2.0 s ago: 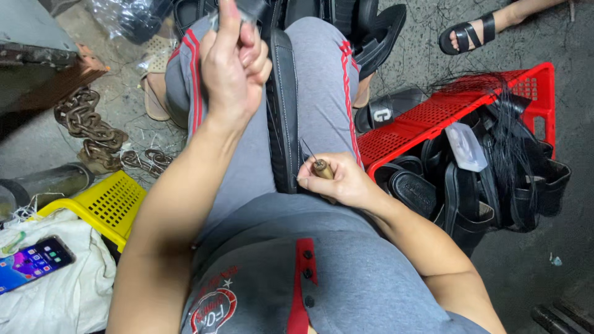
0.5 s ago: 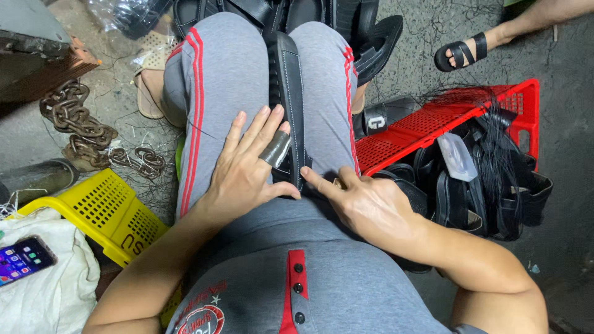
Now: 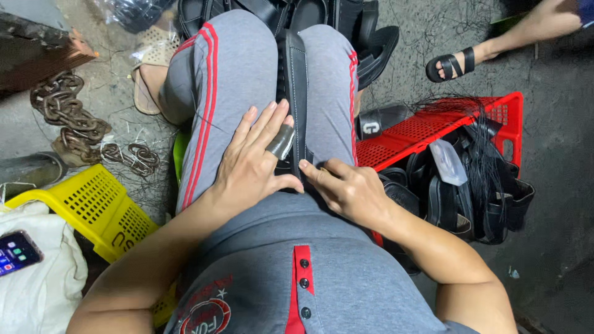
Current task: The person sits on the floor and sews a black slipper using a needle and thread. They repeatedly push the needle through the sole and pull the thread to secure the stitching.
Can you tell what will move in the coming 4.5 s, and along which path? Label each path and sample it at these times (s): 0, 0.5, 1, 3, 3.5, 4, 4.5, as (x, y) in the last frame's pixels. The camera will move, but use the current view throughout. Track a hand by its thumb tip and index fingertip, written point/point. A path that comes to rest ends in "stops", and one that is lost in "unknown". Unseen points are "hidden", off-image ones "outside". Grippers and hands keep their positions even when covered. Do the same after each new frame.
black slipper with white stitching: (293, 108) (292, 122) (296, 116) (293, 116) (293, 116) (293, 116) (293, 110)
wooden-handled sewing awl: (320, 169) (322, 179) (327, 180) (556, 251) (329, 194) (355, 146) (327, 178)
thin sewing thread: hidden hidden (289, 175) (410, 198) (309, 180) (294, 109) (317, 124)
left hand: (307, 189)/(291, 118) (282, 199)/(287, 188) (287, 182)/(285, 183) (269, 202)/(263, 201) (279, 67)/(290, 101) (241, 31)/(255, 62) (295, 197)/(294, 130)
right hand: (314, 180)/(299, 168) (319, 190)/(302, 177) (321, 188)/(304, 176) (575, 222)/(568, 239) (312, 205)/(312, 205) (356, 158)/(351, 131) (330, 189)/(310, 166)

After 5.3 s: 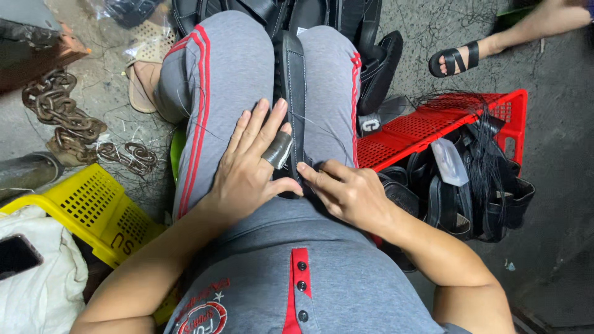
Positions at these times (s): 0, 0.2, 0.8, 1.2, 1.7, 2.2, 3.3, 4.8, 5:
black slipper with white stitching: (293, 109) (294, 115) (291, 121) (292, 122) (290, 119) stops
wooden-handled sewing awl: (317, 170) (321, 177) (323, 182) (326, 183) (337, 174) (339, 191) hidden (327, 175) (327, 174)
thin sewing thread: (316, 125) (316, 125) (291, 149) (308, 139) (312, 176) (313, 184) (427, 185) (320, 140) (320, 140)
left hand: (307, 194)/(292, 126) (298, 200)/(288, 143) (265, 205)/(255, 209) (276, 185)/(282, 184) (275, 176)/(276, 181) (265, 180)/(277, 181) (268, 213)/(237, 212) (281, 173)/(273, 108) (294, 193)/(286, 119)
right hand: (313, 186)/(301, 166) (314, 195)/(302, 174) (320, 192)/(304, 181) (326, 189)/(305, 181) (367, 194)/(340, 175) (352, 205)/(336, 191) (585, 232)/(589, 193) (330, 187)/(310, 165) (331, 187)/(310, 166)

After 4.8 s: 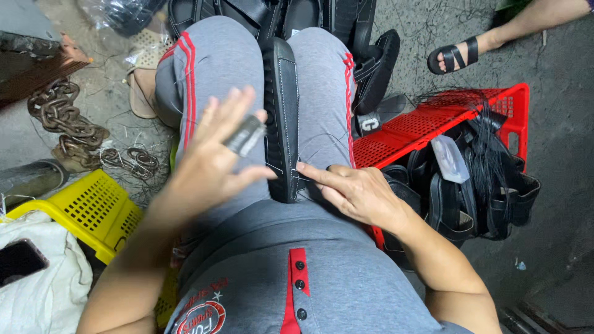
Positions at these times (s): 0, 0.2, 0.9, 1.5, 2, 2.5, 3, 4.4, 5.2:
wooden-handled sewing awl: (318, 173) (319, 173) (309, 163) (315, 179) (333, 171) (353, 150) (326, 191) hidden (321, 155)
thin sewing thread: (314, 141) (314, 141) (314, 141) (316, 146) (309, 173) (301, 174) (302, 180) (305, 184) (290, 151)
left hand: (271, 172)/(259, 109) (286, 192)/(274, 119) (292, 191)/(273, 115) (273, 185)/(280, 181) (270, 173)/(251, 183) (269, 172)/(244, 185) (286, 201)/(267, 211) (266, 206)/(259, 200) outside/(295, 37)
right hand: (323, 186)/(302, 165) (323, 185)/(301, 165) (302, 181)/(289, 162) (315, 185)/(294, 178) (357, 189)/(328, 172) (364, 154)/(354, 143) (332, 200)/(324, 190) (425, 198)/(430, 172) (301, 172)/(304, 172)

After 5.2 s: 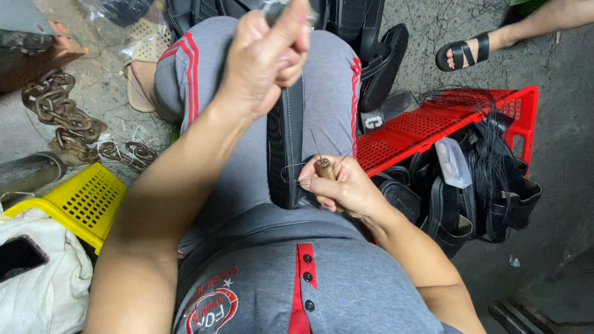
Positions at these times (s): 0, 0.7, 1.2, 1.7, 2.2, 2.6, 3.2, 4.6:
wooden-handled sewing awl: (323, 167) (323, 185) (326, 181) (310, 175) (318, 184) (323, 182) (333, 206) (361, 214)
thin sewing thread: (291, 167) (323, 157) (323, 157) (323, 157) (329, 157) (280, 179) (305, 182) (329, 173)
left hand: (300, 8)/(300, 53) (286, 204)/(274, 128) (294, 206)/(279, 127) (293, 202)/(275, 128) (273, 206)/(284, 189) (277, 185)/(266, 186) (276, 176)/(248, 190) (284, 204)/(260, 213)
right hand: (302, 184)/(305, 184) (324, 197)/(304, 176) (327, 199)/(303, 173) (306, 190)/(292, 172) (312, 194)/(294, 182) (321, 196)/(294, 180) (338, 214)/(318, 196) (359, 224)/(344, 215)

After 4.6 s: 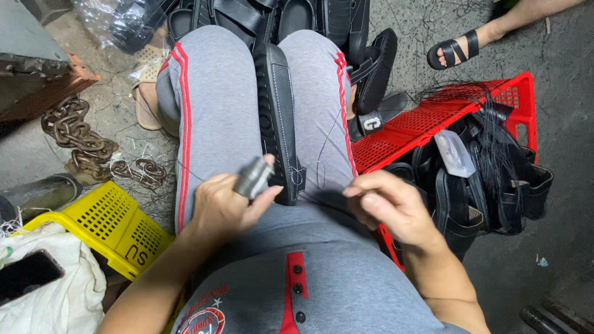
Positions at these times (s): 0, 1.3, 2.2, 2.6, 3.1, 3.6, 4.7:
wooden-handled sewing awl: (355, 192) (322, 177) (319, 162) (317, 160) (313, 154) (310, 169) (326, 185)
thin sewing thread: (322, 158) (297, 171) (309, 116) (309, 116) (309, 116) (275, 176) (305, 166)
left hand: (279, 187)/(257, 197) (239, 137)/(258, 159) (194, 75)/(152, 80) (285, 188)/(266, 111) (290, 183)/(267, 109) (259, 190)/(251, 191) (272, 154)/(255, 163)
right hand: (354, 201)/(339, 195) (313, 183)/(312, 171) (321, 176)/(303, 152) (321, 174)/(297, 155) (313, 170)/(293, 151) (305, 182)/(290, 167) (349, 197)/(326, 180)

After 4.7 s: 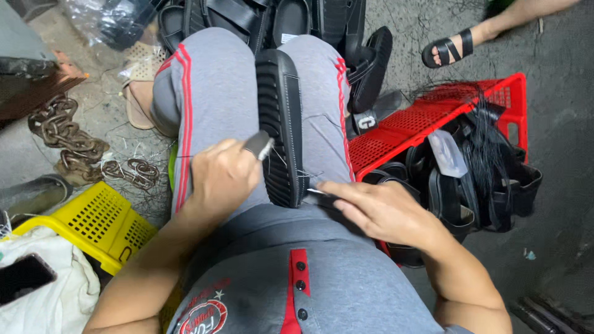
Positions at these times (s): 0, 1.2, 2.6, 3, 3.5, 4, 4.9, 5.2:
wooden-handled sewing awl: (320, 192) (327, 194) (324, 193) (350, 197) (320, 189) (325, 165) (350, 190) hidden
thin sewing thread: (299, 172) (306, 177) (304, 178) (317, 183) (297, 179) (307, 126) (300, 187) (262, 180)
left hand: (266, 160)/(249, 170) (286, 180)/(260, 199) (259, 212)/(243, 223) (251, 208)/(256, 196) (276, 115)/(279, 130) outside/(298, 9) (226, 59)/(251, 70) (129, 133)/(102, 103)
right hand: (343, 204)/(321, 187) (326, 202)/(315, 189) (324, 202)/(314, 187) (354, 204)/(348, 188) (316, 197)/(313, 185) (302, 179)/(310, 182) (340, 203)/(340, 197) (426, 145)/(426, 114)

